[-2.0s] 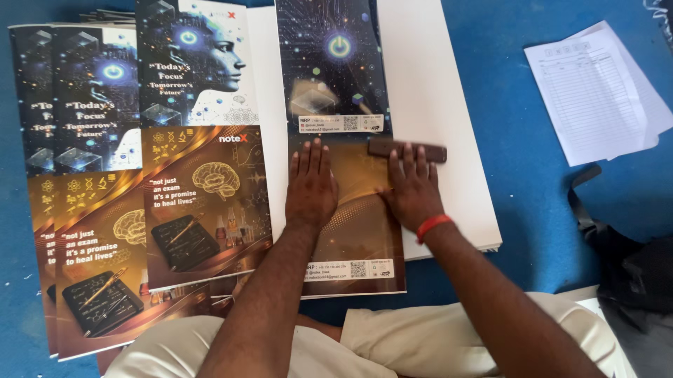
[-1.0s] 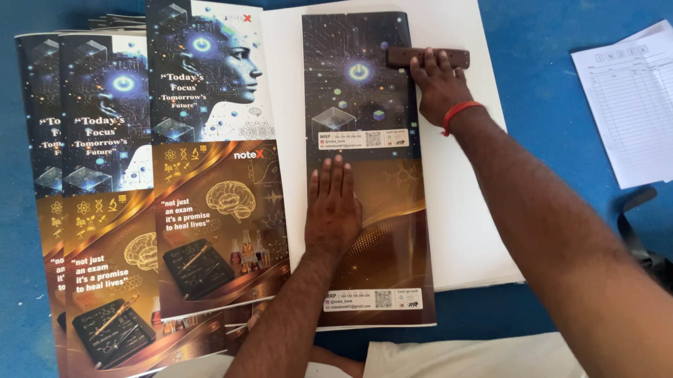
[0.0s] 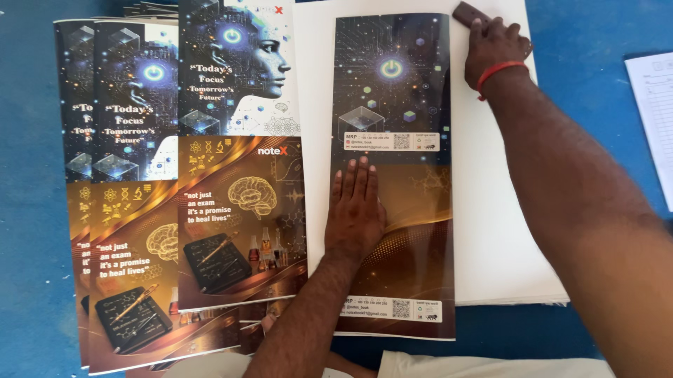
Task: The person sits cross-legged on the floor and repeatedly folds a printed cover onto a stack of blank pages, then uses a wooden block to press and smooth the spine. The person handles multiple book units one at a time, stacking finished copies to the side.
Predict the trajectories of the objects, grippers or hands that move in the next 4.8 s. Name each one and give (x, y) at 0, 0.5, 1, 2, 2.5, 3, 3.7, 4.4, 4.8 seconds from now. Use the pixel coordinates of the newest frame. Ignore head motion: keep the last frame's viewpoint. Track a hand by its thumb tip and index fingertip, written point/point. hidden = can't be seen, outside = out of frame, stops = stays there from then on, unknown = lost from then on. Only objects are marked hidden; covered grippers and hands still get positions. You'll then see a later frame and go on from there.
brown wooden block: (475, 19) (515, 147) outside outside stops
notebook with printed cover: (393, 173) (392, 172) (398, 182) (417, 210) (423, 194) (418, 198) (425, 191) (423, 198) (422, 189)
left hand: (376, 200)/(368, 167) (376, 198)/(369, 166) (401, 268)/(390, 231) (430, 360)/(428, 349) (372, 283)/(375, 284) (373, 274)/(366, 285) (371, 270)/(360, 275) (374, 280)/(367, 287) (371, 281)/(359, 283)
right hand: (479, 54)/(481, 21) (514, 162)/(511, 124) (515, 274)/(528, 229) (475, 309)/(485, 284) (489, 302)/(483, 282) (474, 320)/(477, 296) (472, 316)/(484, 294) (473, 317)/(490, 278) (473, 313)/(486, 277)

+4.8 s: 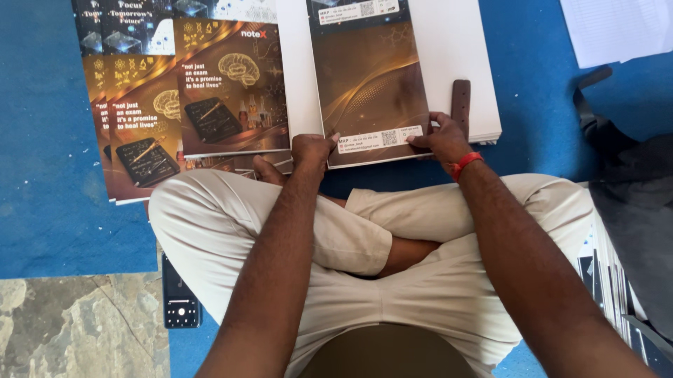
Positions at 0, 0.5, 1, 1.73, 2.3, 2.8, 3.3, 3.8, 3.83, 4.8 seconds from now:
notebook with printed cover: (365, 44) (363, 43) (361, 41) (324, 29) (355, 13) (357, 16) (356, 12) (369, 15) (369, 13) (166, 36)
left hand: (337, 136)/(329, 143) (336, 140)/(326, 145) (331, 135)/(325, 147) (300, 94)/(296, 100) (342, 125)/(337, 124) (319, 117)/(302, 110) (324, 125)/(317, 127) (336, 117)/(337, 114) (328, 115)/(336, 114) (362, 141)/(357, 139)
right hand: (410, 138)/(420, 119) (419, 124)/(414, 132) (406, 137)/(405, 140) (411, 133)/(413, 124) (417, 119)/(415, 121) (412, 122)/(414, 115) (416, 117)/(419, 110) (420, 114)/(429, 90) (421, 113)/(430, 89) (315, 114)/(311, 109)

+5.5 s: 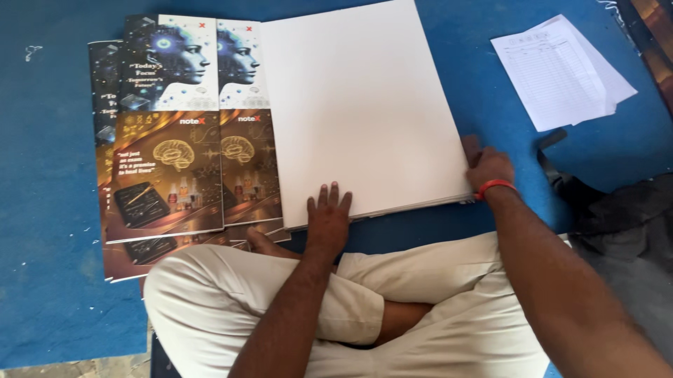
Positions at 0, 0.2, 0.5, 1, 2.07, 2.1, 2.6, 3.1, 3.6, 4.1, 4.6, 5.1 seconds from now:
brown wooden block: (472, 153) (510, 158) stops
notebook with printed cover: (363, 113) (363, 113) (363, 113) (363, 113) (357, 101) (357, 101) (354, 111) (352, 103) (369, 106) (365, 98) (352, 96) (343, 99)
left hand: (349, 219)/(348, 193) (350, 219)/(348, 192) (351, 221)/(348, 192) (342, 218)/(346, 190) (342, 222)/(345, 191) (342, 222)/(345, 192) (347, 227)/(346, 192) (341, 222)/(339, 181) (360, 225)/(343, 190) (324, 167)/(317, 150) (379, 102)/(361, 67) (364, 127)/(343, 92)
right hand: (470, 171)/(478, 146) (474, 163)/(478, 153) (455, 167)/(464, 154) (453, 162)/(458, 152) (451, 161)/(466, 150) (451, 161)/(466, 151) (461, 161)/(473, 155) (470, 136)/(475, 116) (495, 125)/(489, 106) (353, 165)/(352, 140) (313, 178)/(316, 164) (358, 121)/(360, 119)

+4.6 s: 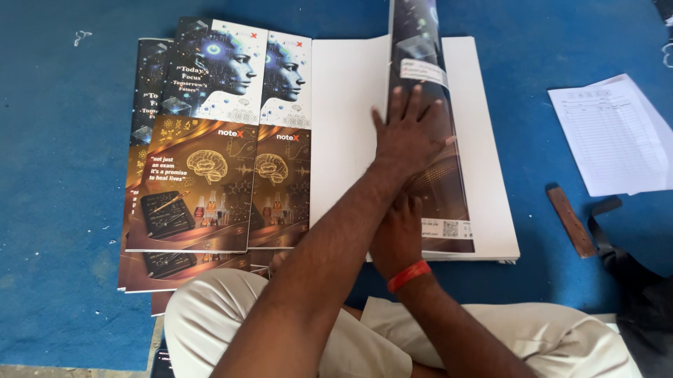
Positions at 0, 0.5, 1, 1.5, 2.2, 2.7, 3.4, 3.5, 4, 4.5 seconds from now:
notebook with printed cover: (423, 131) (405, 129) (403, 136) (402, 140) (400, 140) (400, 142) (397, 140) (397, 141) (398, 141) (381, 137)
left hand: (451, 142)/(435, 101) (422, 162)/(404, 120) (405, 168)/(397, 131) (355, 137)/(357, 142) (353, 137)/(350, 141) (355, 139)/(346, 138) (356, 137)/(342, 140) (357, 137)/(343, 140) (347, 135)/(339, 134) (333, 130)/(324, 128)
right hand: (367, 214)/(372, 200) (421, 157)/(421, 154) (388, 130)/(402, 89) (379, 141)/(397, 97) (377, 144)/(396, 101) (377, 147)/(395, 103) (376, 147)/(394, 104) (376, 148)/(394, 104) (376, 149)/(394, 104) (372, 165)/(373, 116)

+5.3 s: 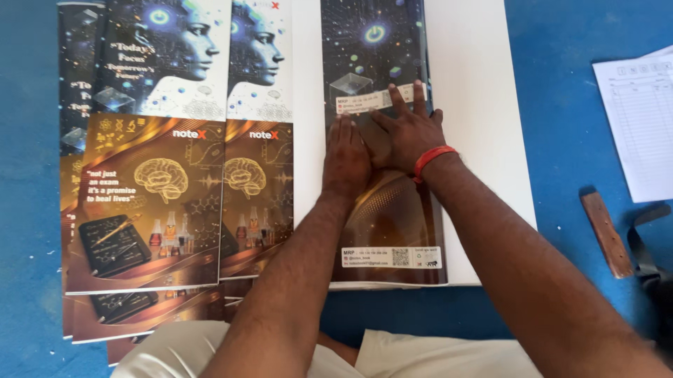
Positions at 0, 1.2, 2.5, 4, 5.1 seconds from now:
brown wooden block: (606, 233) (598, 190) (434, 130) (469, 163) (472, 210)
right hand: (372, 163)/(373, 113) (598, 204)/(615, 200) (413, 143)/(407, 125) (466, 165)/(448, 157) (465, 212)/(447, 201)

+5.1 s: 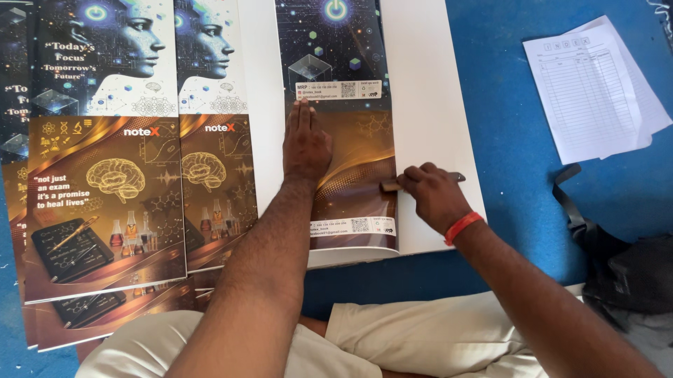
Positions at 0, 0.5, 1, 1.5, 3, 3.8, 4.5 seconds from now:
brown wooden block: (421, 182) (424, 204) (424, 223) (422, 247) (406, 149) (400, 113) (396, 85)
notebook with printed cover: (342, 116) (342, 117) (342, 119) (341, 120) (327, 144) stops
left hand: (321, 132)/(306, 106) (321, 133)/(307, 109) (320, 132)/(306, 109) (319, 134)/(305, 109) (319, 163)/(312, 135) stops
right hand: (417, 189)/(400, 180) (420, 212)/(402, 203) (424, 233)/(402, 221) (421, 262)/(402, 251) (393, 181)/(386, 150) (403, 145)/(382, 115) (395, 118)/(378, 86)

